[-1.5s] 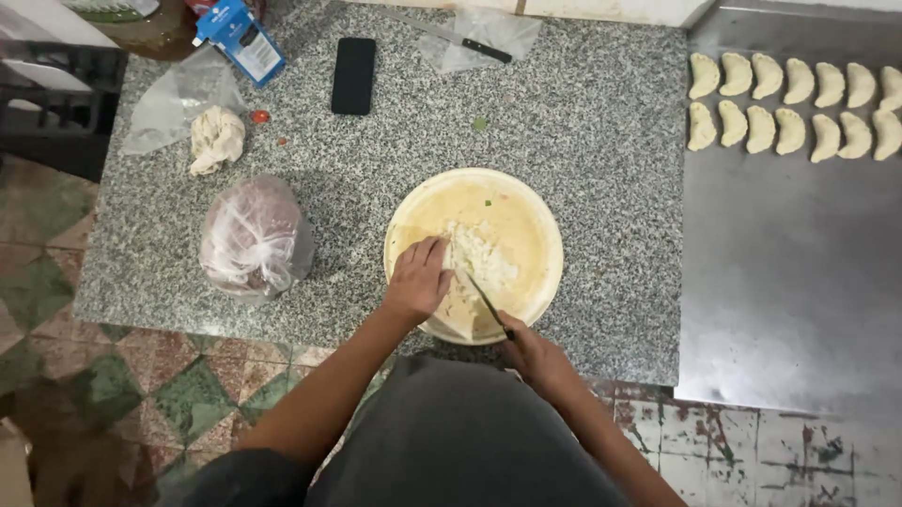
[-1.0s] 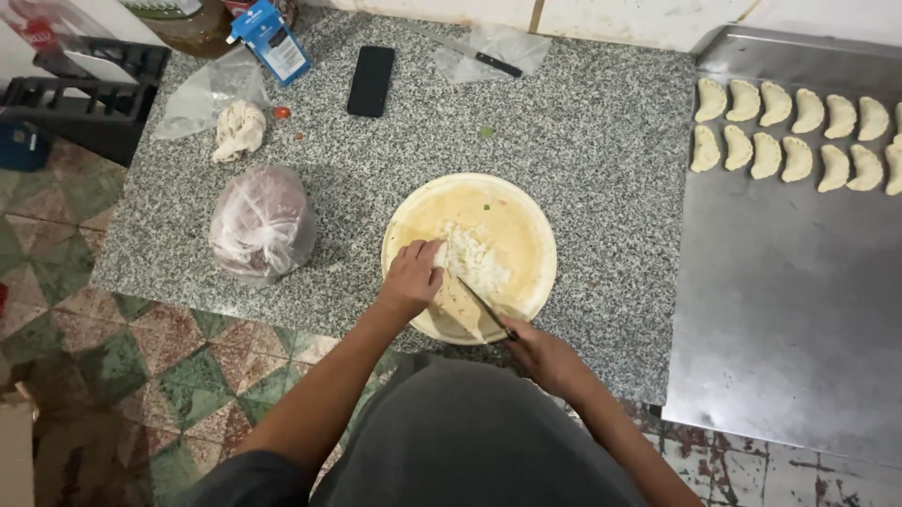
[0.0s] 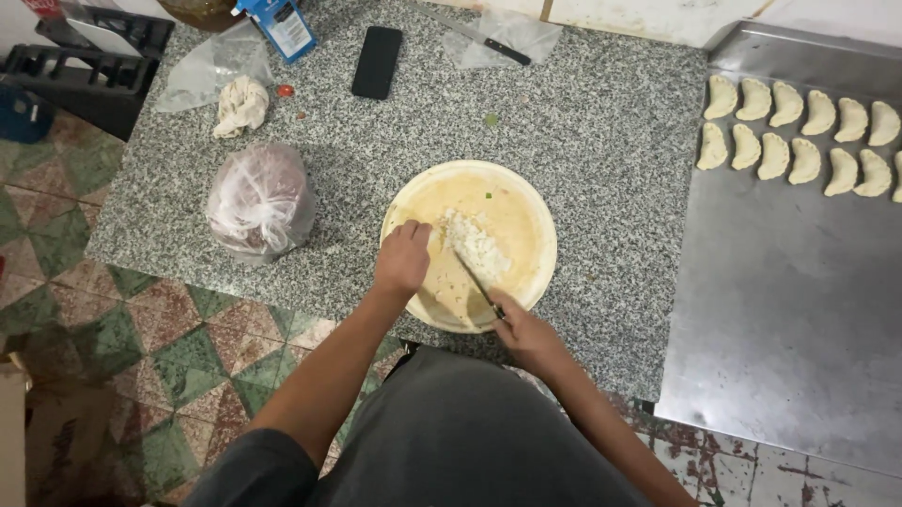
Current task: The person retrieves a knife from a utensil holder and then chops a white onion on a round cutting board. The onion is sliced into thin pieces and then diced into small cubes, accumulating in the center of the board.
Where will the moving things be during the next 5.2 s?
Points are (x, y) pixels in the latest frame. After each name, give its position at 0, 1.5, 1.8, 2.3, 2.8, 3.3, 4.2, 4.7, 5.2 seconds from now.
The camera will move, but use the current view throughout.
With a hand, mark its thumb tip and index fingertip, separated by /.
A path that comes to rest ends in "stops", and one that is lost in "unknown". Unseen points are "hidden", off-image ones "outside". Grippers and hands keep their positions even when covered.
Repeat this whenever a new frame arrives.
black-handled kitchen knife: (481, 287) (467, 279) (466, 279) (463, 273) (482, 279) (470, 280) (460, 270) stops
left hand: (422, 248)/(427, 228) (438, 273)/(438, 244) (440, 270)/(438, 242) (442, 263)/(439, 243) (429, 271)/(446, 246) (442, 263)/(439, 251) stops
right hand: (494, 322)/(489, 291) (487, 310)/(481, 292) (483, 309)/(479, 288) (474, 310)/(471, 279) (497, 321)/(490, 286) (485, 313)/(476, 280) (471, 307)/(469, 278) stops

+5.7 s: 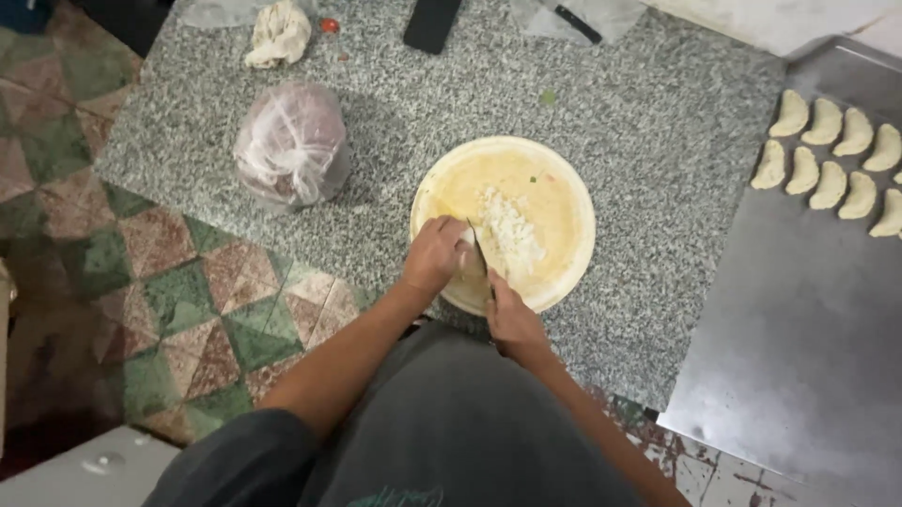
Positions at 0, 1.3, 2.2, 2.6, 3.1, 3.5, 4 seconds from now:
black-handled kitchen knife: (483, 263) (509, 283) (494, 265) (489, 266) (495, 271) (549, 275) (536, 296)
white onion piece: (467, 238) (483, 245) (475, 257) (475, 255) (474, 251) hidden hidden
left hand: (470, 243)/(465, 231) (480, 251)/(477, 242) (483, 253)/(480, 253) (482, 257)/(471, 258) (472, 253)/(472, 242) (482, 254)/(481, 243) (457, 277)/(461, 261)
right hand: (491, 301)/(491, 271) (514, 329)/(514, 290) (502, 303)/(500, 272) (499, 305)/(497, 273) (506, 309)/(498, 273) (567, 312)/(559, 280) (556, 328)/(544, 298)

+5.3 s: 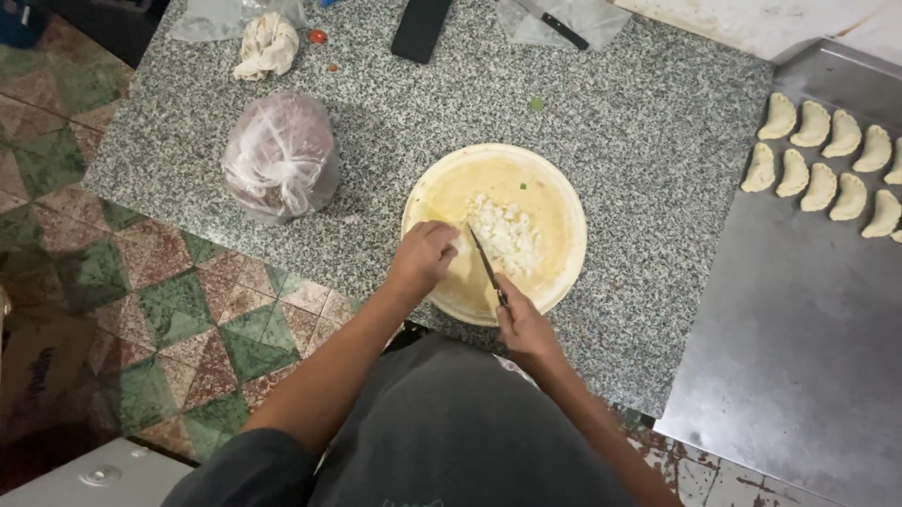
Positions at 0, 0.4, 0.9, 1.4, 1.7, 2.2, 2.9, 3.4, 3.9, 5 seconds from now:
black-handled kitchen knife: (489, 269) (473, 260) (468, 258) (466, 261) (466, 262) (466, 266) (464, 265) (462, 266) stops
left hand: (455, 250)/(457, 236) (456, 257)/(460, 250) (457, 257)/(459, 252) (456, 253)/(459, 249) (457, 256)/(458, 250) (455, 255)/(456, 252) (456, 255)/(452, 254) stops
right hand: (500, 310)/(497, 274) (478, 301)/(479, 266) (474, 302)/(477, 267) (470, 303)/(474, 268) (471, 307)/(474, 271) (470, 306)/(473, 274) (465, 310)/(470, 275) (465, 311)/(468, 278) stops

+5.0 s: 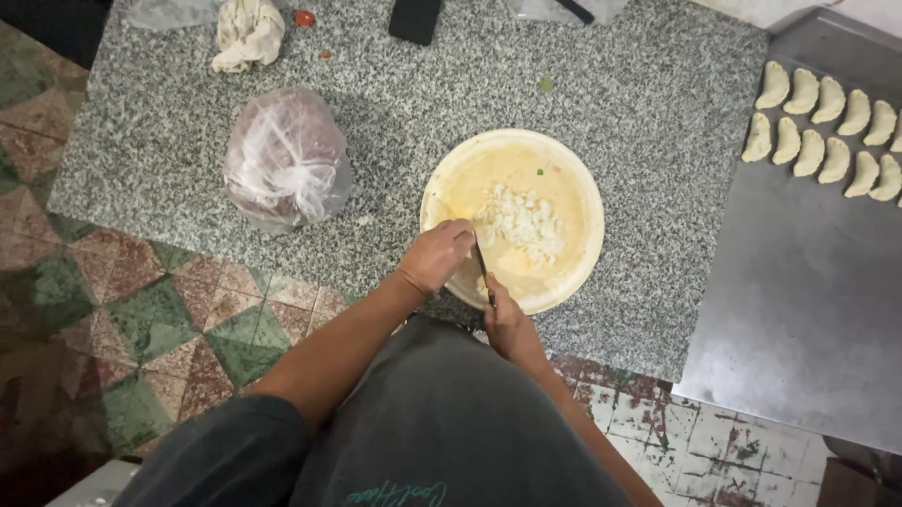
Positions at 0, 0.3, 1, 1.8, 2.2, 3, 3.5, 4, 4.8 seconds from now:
black-handled kitchen knife: (482, 265) (483, 266) (479, 267) (480, 269) (478, 269) (510, 315) (514, 291) (510, 268) (504, 255)
left hand: (471, 247)/(466, 248) (469, 246)/(466, 245) (470, 245)/(465, 243) (467, 237)/(472, 225) (464, 240)/(473, 217) (486, 235)/(489, 235) (474, 250)/(479, 237) (485, 247)/(479, 231) (486, 246)/(481, 230)
right hand: (488, 307)/(488, 275) (486, 309)/(488, 275) (483, 311)/(485, 276) (483, 311)/(488, 276) (481, 308)/(484, 273) (515, 358)/(521, 327) (510, 333)/(518, 294) (517, 307)/(514, 265) (511, 295)/(507, 260)

